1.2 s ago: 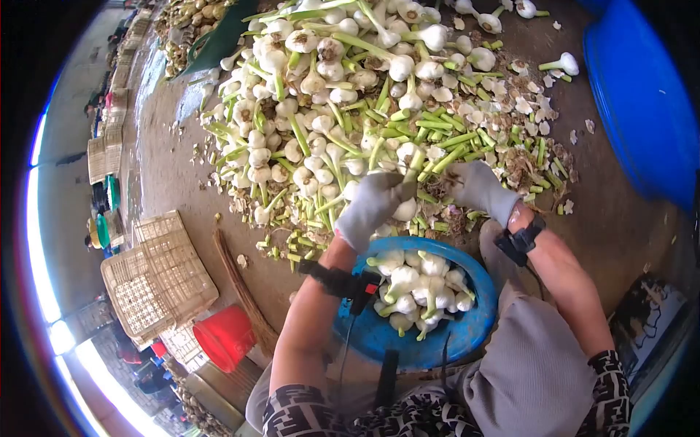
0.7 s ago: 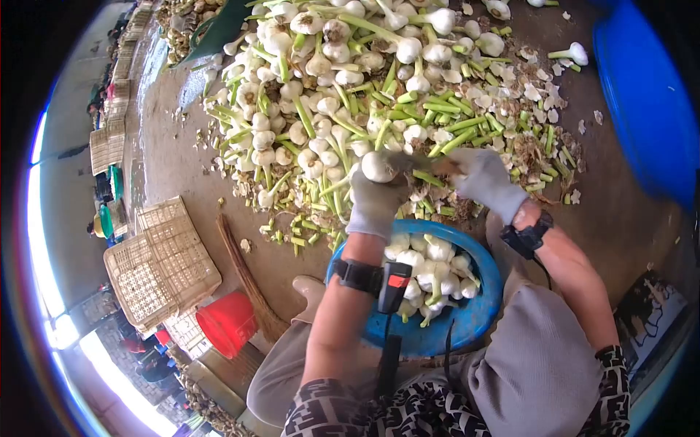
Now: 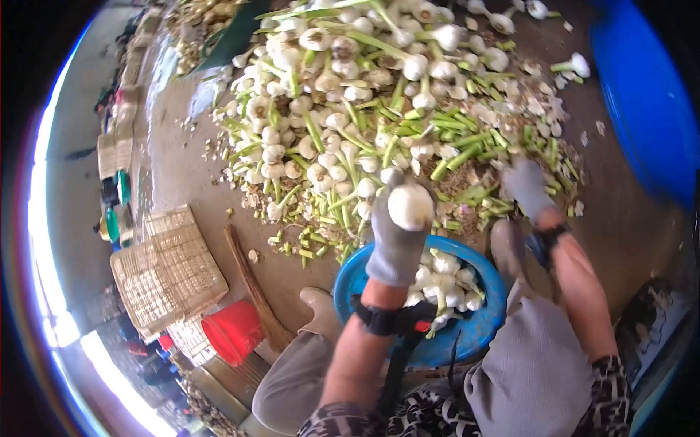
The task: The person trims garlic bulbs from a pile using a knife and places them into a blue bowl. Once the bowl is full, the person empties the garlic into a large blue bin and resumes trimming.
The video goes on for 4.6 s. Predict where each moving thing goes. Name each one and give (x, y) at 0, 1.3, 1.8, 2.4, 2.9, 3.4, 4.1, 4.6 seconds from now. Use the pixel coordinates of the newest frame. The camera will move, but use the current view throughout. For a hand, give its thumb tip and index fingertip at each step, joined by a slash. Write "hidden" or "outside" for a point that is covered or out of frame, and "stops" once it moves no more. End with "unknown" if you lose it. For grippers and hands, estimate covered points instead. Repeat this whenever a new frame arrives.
knife with wooden handle: hidden hidden (420, 189) hidden hidden (477, 157) (431, 201) (434, 198)
white garlic bulb with stalk: hidden (387, 174) (409, 183) (414, 53) hidden hidden hidden hidden
white garlic bulb with stalk: hidden hidden hidden hidden hidden (381, 129) (405, 180) (420, 186)
left hand: (428, 193)/(429, 191) (399, 181)/(406, 170) (414, 187)/(416, 182) (382, 70)/(397, 56) (350, 98)/(331, 90) (386, 117)/(388, 118) (413, 180)/(419, 177) (438, 208)/(426, 188)
right hand: (498, 171)/(501, 167) (476, 189)/(479, 180) (449, 197)/(451, 185) (490, 186)/(501, 184) (489, 188)/(495, 182) (487, 184)/(490, 178) (466, 203)/(467, 190) (464, 191)/(463, 181)

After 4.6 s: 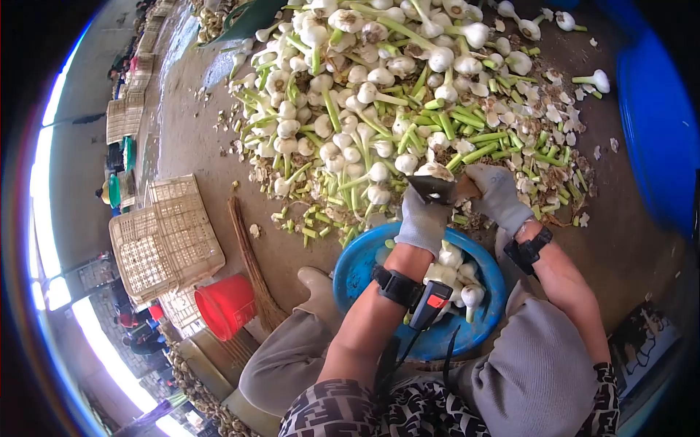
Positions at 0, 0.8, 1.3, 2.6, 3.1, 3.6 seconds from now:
knife with wooden handle: (446, 189) (468, 155) (417, 167) (479, 117) (484, 172) (476, 217)
white garlic bulb with stalk: hidden (292, 145) (392, 166) (447, 171) (397, 281) hidden
left hand: (448, 200)/(439, 179) (306, 155)/(299, 152) (408, 179)/(404, 164) (424, 168)/(421, 153) (403, 270)/(405, 253) (353, 313)/(355, 313)
right hand: (477, 186)/(477, 176) (479, 181)/(487, 176) (438, 181)/(440, 173) (463, 159)/(454, 159) (507, 204)/(513, 199) (494, 265)/(491, 260)

